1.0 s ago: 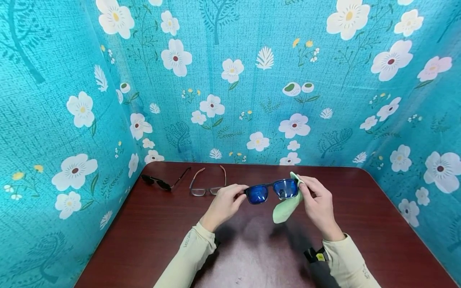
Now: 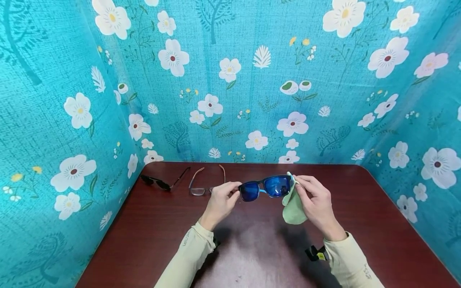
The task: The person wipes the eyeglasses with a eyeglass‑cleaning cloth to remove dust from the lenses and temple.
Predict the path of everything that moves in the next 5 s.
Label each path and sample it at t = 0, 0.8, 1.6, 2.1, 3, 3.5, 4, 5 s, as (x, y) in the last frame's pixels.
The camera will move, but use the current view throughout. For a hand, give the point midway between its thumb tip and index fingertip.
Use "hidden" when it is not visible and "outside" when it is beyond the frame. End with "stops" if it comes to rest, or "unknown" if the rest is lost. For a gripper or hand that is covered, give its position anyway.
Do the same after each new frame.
blue-framed sunglasses: (264, 186) (259, 185) (261, 193) (258, 188) (254, 184) (256, 187) (254, 207) (257, 219)
right hand: (298, 181) (294, 185) (292, 190) (294, 191) (293, 192) (298, 190) (295, 190) (301, 182)

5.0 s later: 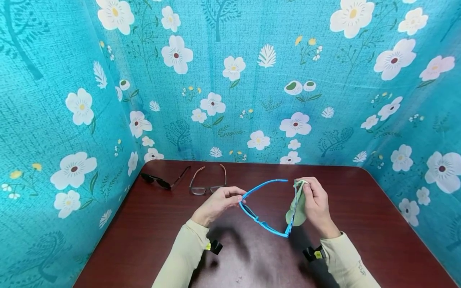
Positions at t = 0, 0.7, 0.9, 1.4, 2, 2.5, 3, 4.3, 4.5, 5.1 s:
blue-framed sunglasses: (260, 221) (262, 202) (260, 197) (258, 184) (262, 184) (269, 188) stops
left hand: (248, 197) (244, 190) (244, 188) (248, 188) (251, 189) (256, 193) (256, 192) (262, 194) stops
right hand: (305, 184) (304, 182) (306, 181) (299, 187) (295, 190) (292, 185) (293, 184) (287, 191) (285, 194) (286, 189)

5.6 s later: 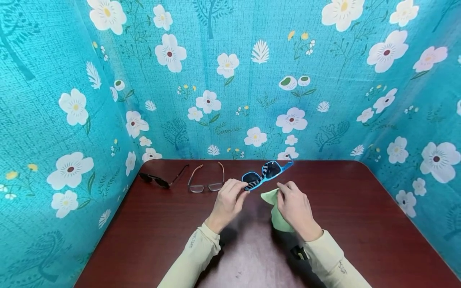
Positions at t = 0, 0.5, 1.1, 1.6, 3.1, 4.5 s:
blue-framed sunglasses: (261, 176) (260, 180) (271, 178) stops
right hand: (282, 187) (282, 187) (265, 191) (260, 192) (260, 194) (265, 192)

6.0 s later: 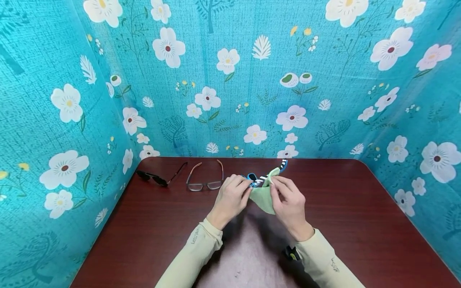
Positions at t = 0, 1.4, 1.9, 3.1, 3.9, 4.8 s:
blue-framed sunglasses: (259, 181) (263, 186) (259, 194) (261, 191) (253, 192) (239, 189)
left hand: (256, 185) (259, 190) (261, 191) (256, 192) (242, 190) (226, 178)
right hand: (275, 182) (278, 182) (266, 192) (278, 184) (293, 176) (299, 193)

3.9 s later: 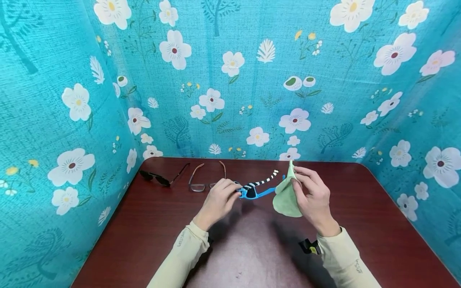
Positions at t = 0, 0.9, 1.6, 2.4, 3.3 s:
blue-framed sunglasses: (256, 193) (242, 190) (253, 190) (259, 185) (260, 185)
left hand: (245, 191) (229, 179) (244, 178) stops
right hand: (296, 178) (302, 195) (303, 201) (300, 208) (314, 218)

